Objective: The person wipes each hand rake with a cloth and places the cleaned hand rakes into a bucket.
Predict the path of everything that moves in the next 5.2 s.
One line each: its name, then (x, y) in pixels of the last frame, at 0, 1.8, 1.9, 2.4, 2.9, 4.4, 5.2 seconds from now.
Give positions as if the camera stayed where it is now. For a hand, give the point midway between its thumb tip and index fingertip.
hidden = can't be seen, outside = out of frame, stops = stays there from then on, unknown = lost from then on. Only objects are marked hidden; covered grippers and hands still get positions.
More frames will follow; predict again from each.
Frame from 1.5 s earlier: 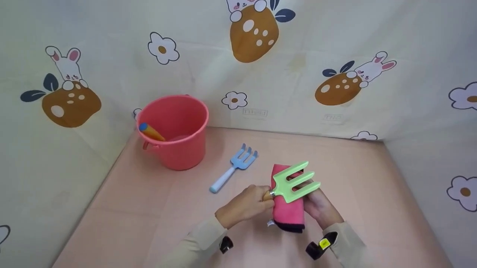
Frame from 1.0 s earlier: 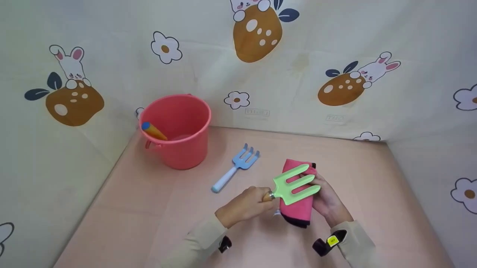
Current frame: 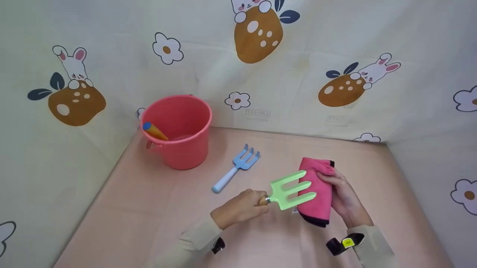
pink cloth with black trim: (316, 191) (307, 193) (310, 192) (322, 189) (338, 189) (290, 201) (314, 195)
right hand: (314, 171) (306, 175) (307, 174) (317, 168) (334, 167) (282, 181) (309, 176)

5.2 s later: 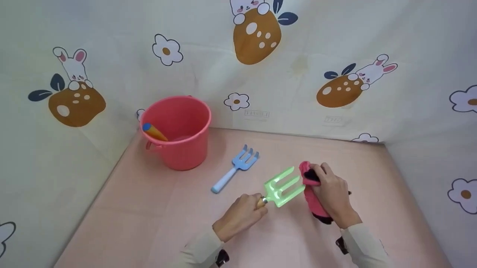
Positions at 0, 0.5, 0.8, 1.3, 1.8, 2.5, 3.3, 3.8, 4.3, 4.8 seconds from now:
green hand rake with wooden handle: (271, 195) (262, 187) (256, 180) (233, 159) (207, 133) (175, 119) hidden hidden hidden hidden
pink cloth with black trim: (313, 195) (313, 202) (314, 206) (313, 212) (314, 216) (311, 218) (310, 220) (307, 217) (301, 207) (302, 204)
left hand: (260, 212) (252, 204) (244, 195) (222, 174) (198, 144) (165, 128) (169, 142) (174, 139) (197, 126) (224, 159)
right hand: (308, 176) (309, 182) (309, 185) (306, 189) (305, 192) (301, 192) (301, 195) (301, 194) (303, 194) (305, 192)

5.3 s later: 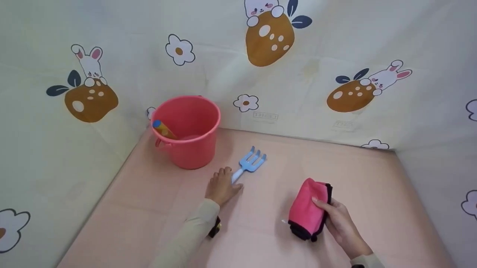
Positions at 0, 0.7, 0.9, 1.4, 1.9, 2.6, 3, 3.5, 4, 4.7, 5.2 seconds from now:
blue hand rake with white handle: (242, 169) (244, 167) (245, 167) (270, 172) (287, 182) (288, 186) (287, 187) (288, 192) (287, 192) (284, 183) (286, 187)
pink cloth with black trim: (309, 209) (311, 210) (311, 210) (316, 217) (302, 210) (303, 212) (306, 209) (313, 204) (316, 204) (304, 213) (307, 210)
left hand: (234, 180) (235, 177) (236, 174) (258, 180) (276, 191) (277, 198) (277, 199) (280, 204) (279, 203) (276, 196) (278, 201)
right hand: (312, 197) (313, 198) (313, 196) (310, 192) (297, 187) (295, 188) (301, 186) (311, 185) (316, 186) (300, 189) (302, 186)

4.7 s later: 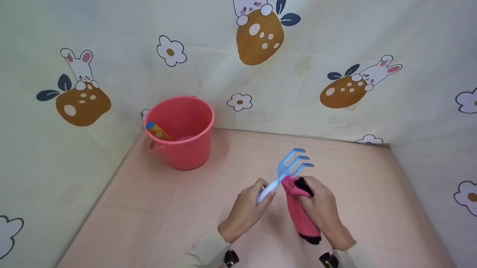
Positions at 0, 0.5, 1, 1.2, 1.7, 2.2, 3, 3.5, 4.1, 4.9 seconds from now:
blue hand rake with white handle: (278, 180) (281, 184) (282, 190) (283, 190) (285, 188) (271, 181) (277, 187) (276, 190) (278, 192) (281, 190)
pink cloth with black trim: (299, 209) (302, 206) (310, 202) (311, 201) (311, 197) (317, 198) (295, 207) (293, 208) (302, 201) (299, 180)
left hand: (270, 194) (273, 199) (274, 202) (275, 203) (276, 201) (265, 194) (270, 198) (269, 201) (270, 204) (273, 201)
right hand: (294, 186) (297, 183) (307, 182) (307, 185) (309, 181) (313, 176) (284, 187) (283, 186) (296, 178) (300, 174)

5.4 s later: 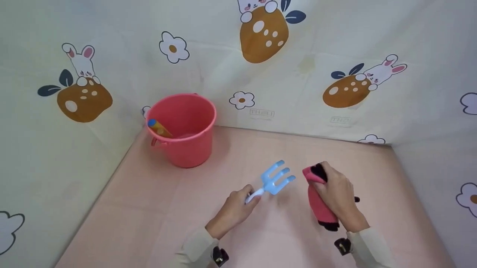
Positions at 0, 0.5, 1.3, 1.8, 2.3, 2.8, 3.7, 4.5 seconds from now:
blue hand rake with white handle: (264, 189) (271, 189) (276, 195) (279, 198) (277, 198) (279, 200) (266, 193) (273, 195)
pink cloth with black trim: (318, 198) (300, 211) (292, 213) (292, 207) (292, 202) (298, 201) (305, 205) (291, 211)
left hand: (257, 201) (263, 200) (267, 205) (269, 208) (266, 209) (269, 211) (259, 203) (266, 205)
right hand: (312, 176) (293, 191) (286, 190) (287, 183) (288, 180) (294, 181) (299, 184) (282, 189)

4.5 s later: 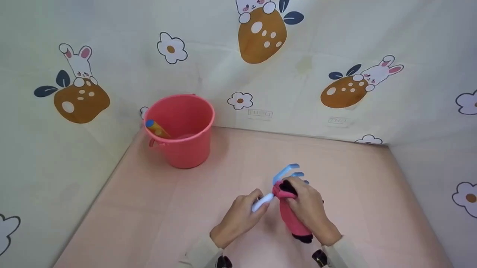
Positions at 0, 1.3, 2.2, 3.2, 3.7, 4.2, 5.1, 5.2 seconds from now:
pink cloth with black trim: (290, 211) (289, 201) (296, 202) (306, 203) (289, 211) (296, 210) (306, 207) (306, 207)
right hand: (281, 189) (283, 177) (290, 177) (298, 180) (282, 189) (286, 188) (301, 188) (299, 188)

